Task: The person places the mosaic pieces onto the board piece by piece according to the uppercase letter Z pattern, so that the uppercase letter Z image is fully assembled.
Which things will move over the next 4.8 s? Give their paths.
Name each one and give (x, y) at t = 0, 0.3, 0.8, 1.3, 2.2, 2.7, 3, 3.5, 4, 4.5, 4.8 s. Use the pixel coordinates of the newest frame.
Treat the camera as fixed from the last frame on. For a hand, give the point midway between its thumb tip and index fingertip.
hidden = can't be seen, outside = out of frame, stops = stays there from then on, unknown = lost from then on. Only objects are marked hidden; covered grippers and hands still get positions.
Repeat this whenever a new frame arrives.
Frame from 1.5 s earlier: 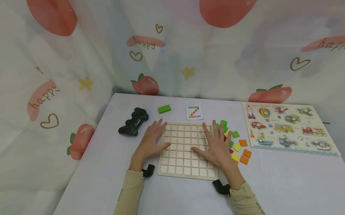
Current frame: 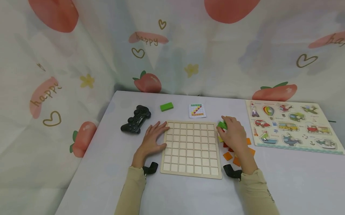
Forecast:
green square tile: hidden (227, 121) (227, 121) (205, 118) (177, 125) stops
green square tile: (222, 125) (222, 125) (222, 125) (222, 125) (222, 125) (222, 125) (220, 125) (217, 122) (186, 124) (183, 125) (184, 126)
right hand: (226, 122) (234, 119) (233, 120) (212, 117) (185, 122) (229, 122) (227, 125) (223, 121) (194, 122) (189, 126) (199, 122)

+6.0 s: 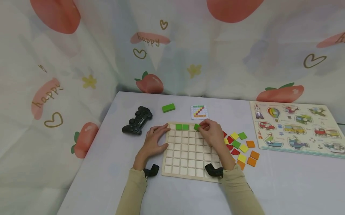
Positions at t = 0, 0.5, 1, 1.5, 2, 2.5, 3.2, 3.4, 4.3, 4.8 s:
green square tile: (243, 136) (243, 136) (243, 136) (243, 133) (220, 125) (202, 128) stops
green square tile: (236, 144) (236, 144) (236, 144) (236, 144) (236, 144) (236, 144) (236, 144) (236, 144) (238, 132) (218, 125)

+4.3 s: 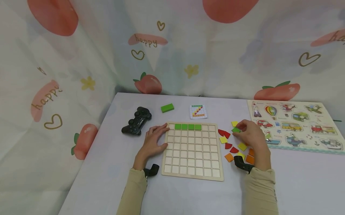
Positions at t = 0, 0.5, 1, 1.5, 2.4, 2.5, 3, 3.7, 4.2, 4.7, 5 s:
green square tile: (236, 130) (216, 124) (204, 127) stops
yellow square tile: (234, 124) (234, 124) (234, 124) (234, 124) (232, 124) (230, 123) (198, 133) stops
red quarter-circle tile: (222, 133) (222, 133) (222, 133) (222, 133) (222, 133) (222, 133) hidden hidden (220, 131) (210, 128) (205, 133)
right hand: (240, 131) (221, 124) (210, 127) (218, 122) (237, 123) (234, 122) (204, 132) (218, 127) (226, 132) (215, 129) (211, 132)

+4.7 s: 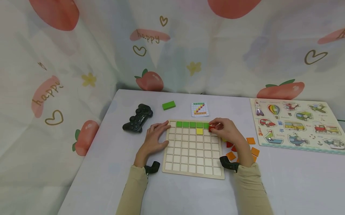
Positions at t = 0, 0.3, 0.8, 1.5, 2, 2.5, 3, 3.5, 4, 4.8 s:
yellow square tile: (223, 139) (223, 139) (223, 139) (223, 139) (224, 136) (202, 138) (193, 137) stops
yellow square tile: (244, 145) (244, 145) (244, 145) (244, 145) (244, 145) (244, 145) (244, 145) (244, 145) (244, 145) (194, 142)
red quarter-circle tile: (212, 127) (207, 131) stops
right hand: (216, 128) (213, 131) (225, 130) (236, 137) (229, 137) (207, 138) (197, 139) (233, 133) (248, 146) (201, 144)

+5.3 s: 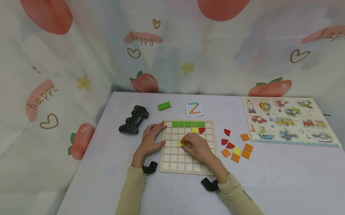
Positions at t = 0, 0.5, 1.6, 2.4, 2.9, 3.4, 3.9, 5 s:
yellow square tile: (237, 151) (237, 151) (237, 136) (235, 137) (195, 142) (174, 150) stops
right hand: (188, 145) (223, 134) (239, 136) (238, 138) (200, 143) (180, 152) (181, 148) (236, 133)

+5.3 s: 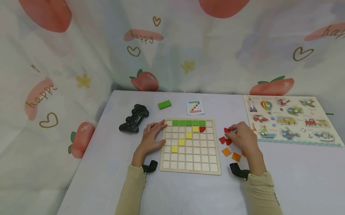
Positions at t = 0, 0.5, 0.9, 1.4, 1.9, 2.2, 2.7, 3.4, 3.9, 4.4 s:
red quarter-circle tile: (227, 130) (223, 127) (204, 131) (195, 135) stops
red quarter-circle tile: (222, 140) (222, 140) (222, 140) (222, 140) (222, 140) (222, 140) (223, 133) (190, 143) stops
right hand: (234, 131) (229, 128) (211, 131) (202, 136) (220, 131) (229, 135) (228, 133) (195, 143) (193, 142) (223, 135)

